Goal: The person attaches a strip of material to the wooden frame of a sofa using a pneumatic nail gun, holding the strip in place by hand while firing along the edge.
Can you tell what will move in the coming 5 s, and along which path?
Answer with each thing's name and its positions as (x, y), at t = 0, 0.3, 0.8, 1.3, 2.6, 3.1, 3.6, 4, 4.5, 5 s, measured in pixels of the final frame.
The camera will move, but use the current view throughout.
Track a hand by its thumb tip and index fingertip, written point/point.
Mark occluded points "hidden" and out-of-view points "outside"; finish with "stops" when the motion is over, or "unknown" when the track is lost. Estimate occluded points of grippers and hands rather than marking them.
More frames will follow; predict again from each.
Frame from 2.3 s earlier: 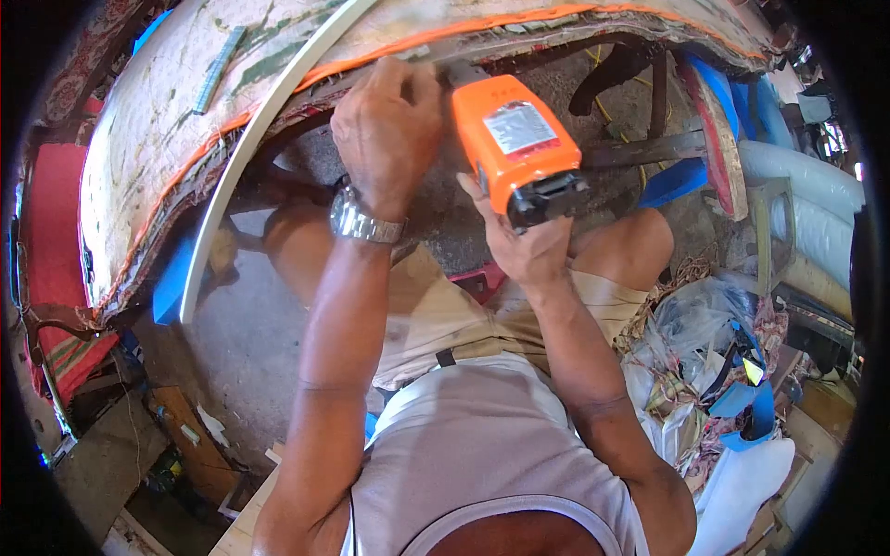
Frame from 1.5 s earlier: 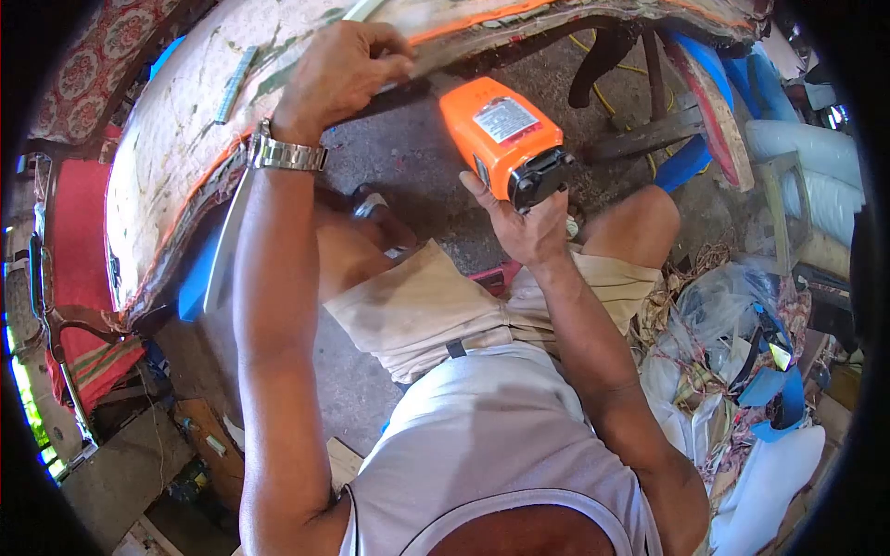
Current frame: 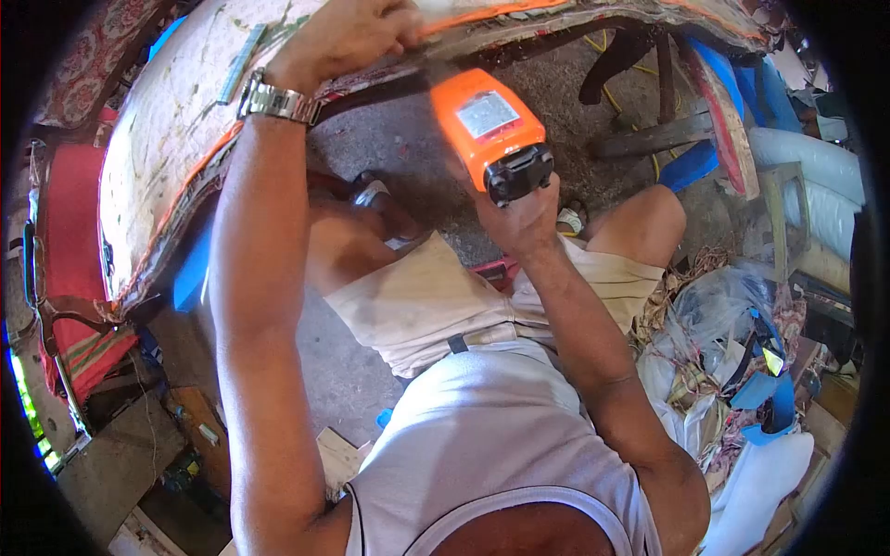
orange pneumatic nail gun: (488, 129) (444, 223) (403, 221) (441, 260) (411, 223) (419, 217) (419, 220) (400, 232) (391, 228) (460, 171)
long pale flexible strip: (207, 282) (207, 282) (207, 282) (207, 282) (207, 282) outside (148, 59) (127, 237) (160, 57) (115, 81)
left hand: (421, 19)/(407, 32) (296, 298)/(307, 299) (423, 364)/(429, 367) (418, 341)/(423, 347) (211, 363)/(215, 369) (325, 56)/(305, 39) (101, 186)/(101, 180) (131, 291)/(124, 286) (173, 70)/(166, 56) (118, 92)/(116, 72)
right hand: (461, 185)/(470, 156) (455, 252)/(451, 212) (408, 248)/(416, 222) (444, 250)/(440, 228) (427, 236)/(418, 207) (417, 238)/(428, 206) (417, 241)/(431, 217) (401, 251)/(411, 223) (395, 248)/(406, 223) (451, 197)/(479, 169)

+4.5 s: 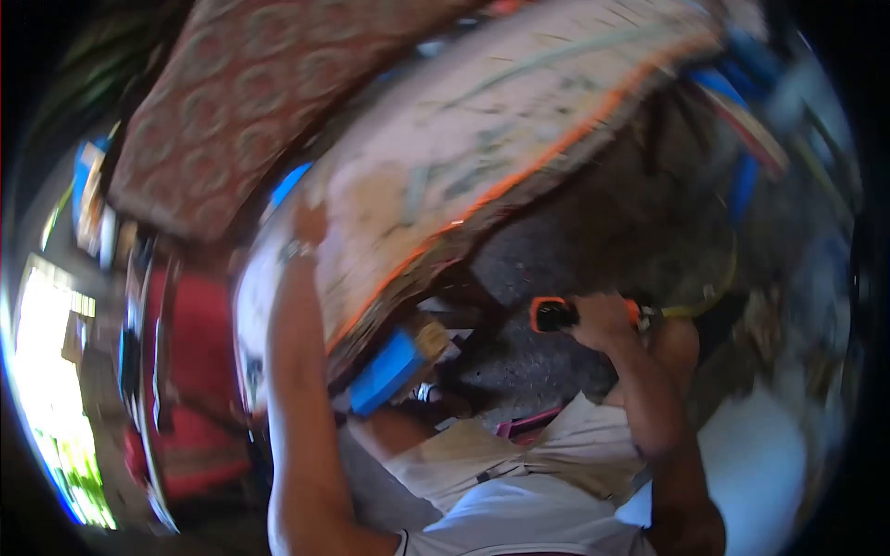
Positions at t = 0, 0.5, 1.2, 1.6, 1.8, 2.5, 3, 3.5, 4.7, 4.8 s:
orange pneumatic nail gun: (559, 314) (603, 248) (671, 243) (659, 240) (653, 233) (614, 230) (607, 229) (603, 221) (608, 229) (609, 231)
long pale flexible strip: (314, 188) (294, 180) (403, 307) (417, 316) (377, 472) (422, 443) (426, 443) (425, 451) stops
left hand: (326, 203)/(313, 191) (306, 197)/(300, 180) (517, 194)/(518, 191) (546, 180)/(541, 186) (543, 190)/(530, 198) (553, 189)/(537, 198) (554, 187)/(539, 196) (556, 187)/(537, 193) (550, 191)/(531, 195) (549, 189)/(531, 194)
right hand: (566, 328)/(569, 308) (603, 270)/(614, 242) (654, 247)/(651, 249) (640, 250)/(644, 236) (629, 246)/(640, 233) (602, 254)/(611, 239) (596, 252)/(609, 234) (592, 248)/(604, 236) (599, 252)/(613, 238) (598, 253)/(610, 240)

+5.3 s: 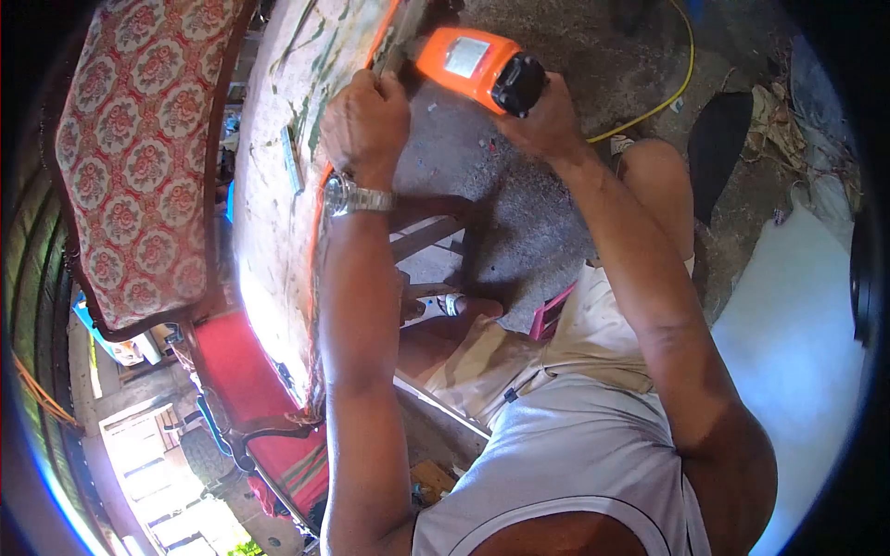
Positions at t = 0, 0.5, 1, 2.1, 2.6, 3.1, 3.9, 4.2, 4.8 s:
orange pneumatic nail gun: (477, 69) (545, 69) (493, 86) (472, 91) (460, 107) (450, 123) (453, 131) (456, 125) (455, 114)
long pale flexible strip: (421, 393) (391, 311) (382, 298) (375, 281) (378, 290) (379, 294) (380, 302) (373, 299) (385, 309)
left hand: (394, 75)/(378, 92) (364, 121)/(361, 133) (366, 117)/(353, 137) (369, 116)/(353, 136) (369, 115)/(353, 135) (367, 119)/(357, 135) (359, 129)/(347, 148) (359, 128)/(348, 151) (361, 135)/(348, 151)
right hand: (478, 109)/(484, 80) (515, 94)/(526, 75) (476, 125)/(489, 100) (463, 131)/(472, 107) (453, 147)/(461, 121) (447, 166)/(452, 137) (450, 173)/(458, 143) (454, 166)/(459, 139) (439, 156)/(448, 126)

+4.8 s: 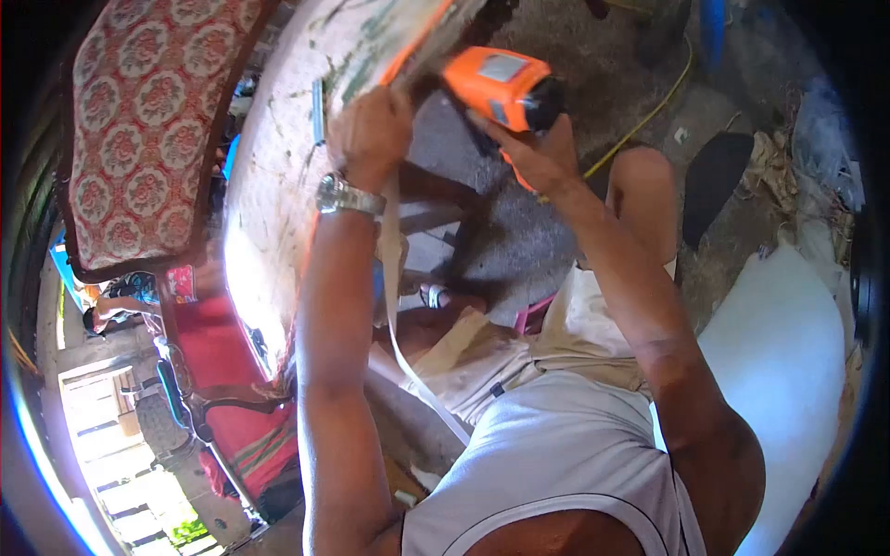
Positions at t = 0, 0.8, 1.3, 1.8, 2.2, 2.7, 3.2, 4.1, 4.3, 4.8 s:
orange pneumatic nail gun: (502, 90) (581, 121) (561, 125) (476, 128) (483, 123) (478, 122) (466, 131) (466, 146) (495, 158) (479, 165)
long pale flexible strip: (391, 271) (418, 400) (397, 88) (390, 98) (388, 105) (386, 109) (382, 107) (379, 128) (389, 159) (379, 142)
left hand: (404, 94)/(385, 108) (387, 129)/(373, 141) (384, 123)/(377, 121) (385, 121)/(378, 122) (384, 124)/(376, 118) (382, 131)/(374, 120) (382, 130)/(375, 118) (384, 149)/(370, 131) (405, 186)/(390, 172) (380, 157)/(368, 159)
right hand: (480, 124)/(492, 101) (555, 153)/(556, 134) (533, 157)/(540, 137) (462, 166)/(472, 145) (471, 160)/(481, 141) (466, 161)/(474, 142) (462, 171)/(464, 150) (467, 180)/(464, 163) (481, 193)/(489, 176) (465, 202)/(469, 178)

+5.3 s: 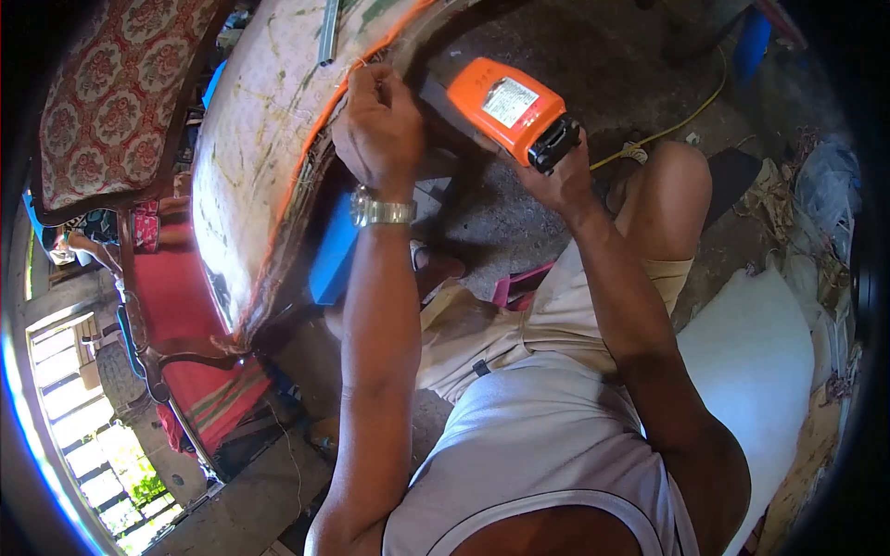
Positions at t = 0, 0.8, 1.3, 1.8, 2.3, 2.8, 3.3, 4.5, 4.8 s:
orange pneumatic nail gun: (509, 111) (504, 106) (491, 100) (487, 87) (494, 101) (478, 105) (523, 111) (467, 114) (503, 117)
long pale flexible strip: (399, 61) (400, 59) (399, 56) (394, 63) (408, 268) (386, 68) (400, 94) (388, 87) (392, 90)
left hand: (392, 76)/(384, 74) (395, 71)/(384, 72) (400, 72)/(392, 81) (396, 89)/(384, 79) (388, 82)/(379, 96) (390, 82)/(373, 92) (412, 114)/(396, 110) (389, 97)/(369, 106) (400, 107)/(383, 118)
right hand: (499, 149)/(507, 127) (497, 141)/(505, 119) (488, 135)/(496, 108) (482, 127)/(489, 95) (490, 137)/(498, 115) (483, 143)/(483, 102) (502, 145)/(513, 124) (472, 150)/(473, 106) (484, 156)/(495, 127)

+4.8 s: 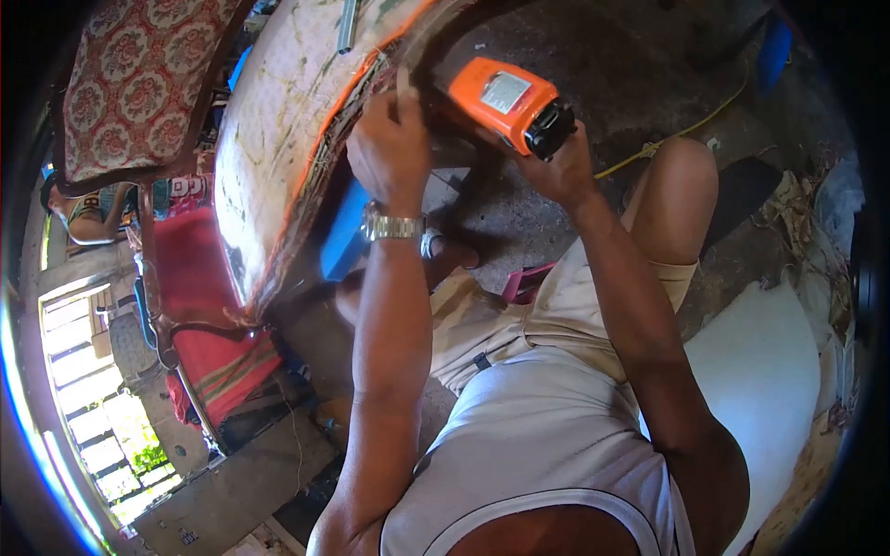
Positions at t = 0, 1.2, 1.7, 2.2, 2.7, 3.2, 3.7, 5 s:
orange pneumatic nail gun: (510, 106) (508, 110) (483, 106) (473, 107) (489, 78) (487, 86) (511, 103) (477, 86)
long pale flexible strip: (405, 78) (407, 66) (399, 58) (403, 56) (272, 334) (276, 302) (287, 263) (270, 267)
left hand: (411, 94)/(396, 104) (403, 86)/(396, 79) (405, 86)/(403, 85) (415, 86)/(403, 83) (401, 82)/(383, 90) (395, 78)/(385, 75) (384, 79)/(379, 70) (382, 79)/(380, 70)
right hand: (491, 144)/(502, 115) (500, 147)/(504, 123) (481, 146)/(487, 118) (469, 151)/(478, 113) (467, 115)/(473, 77) (460, 123)/(474, 84) (487, 138)/(493, 112) (448, 129)/(462, 100)

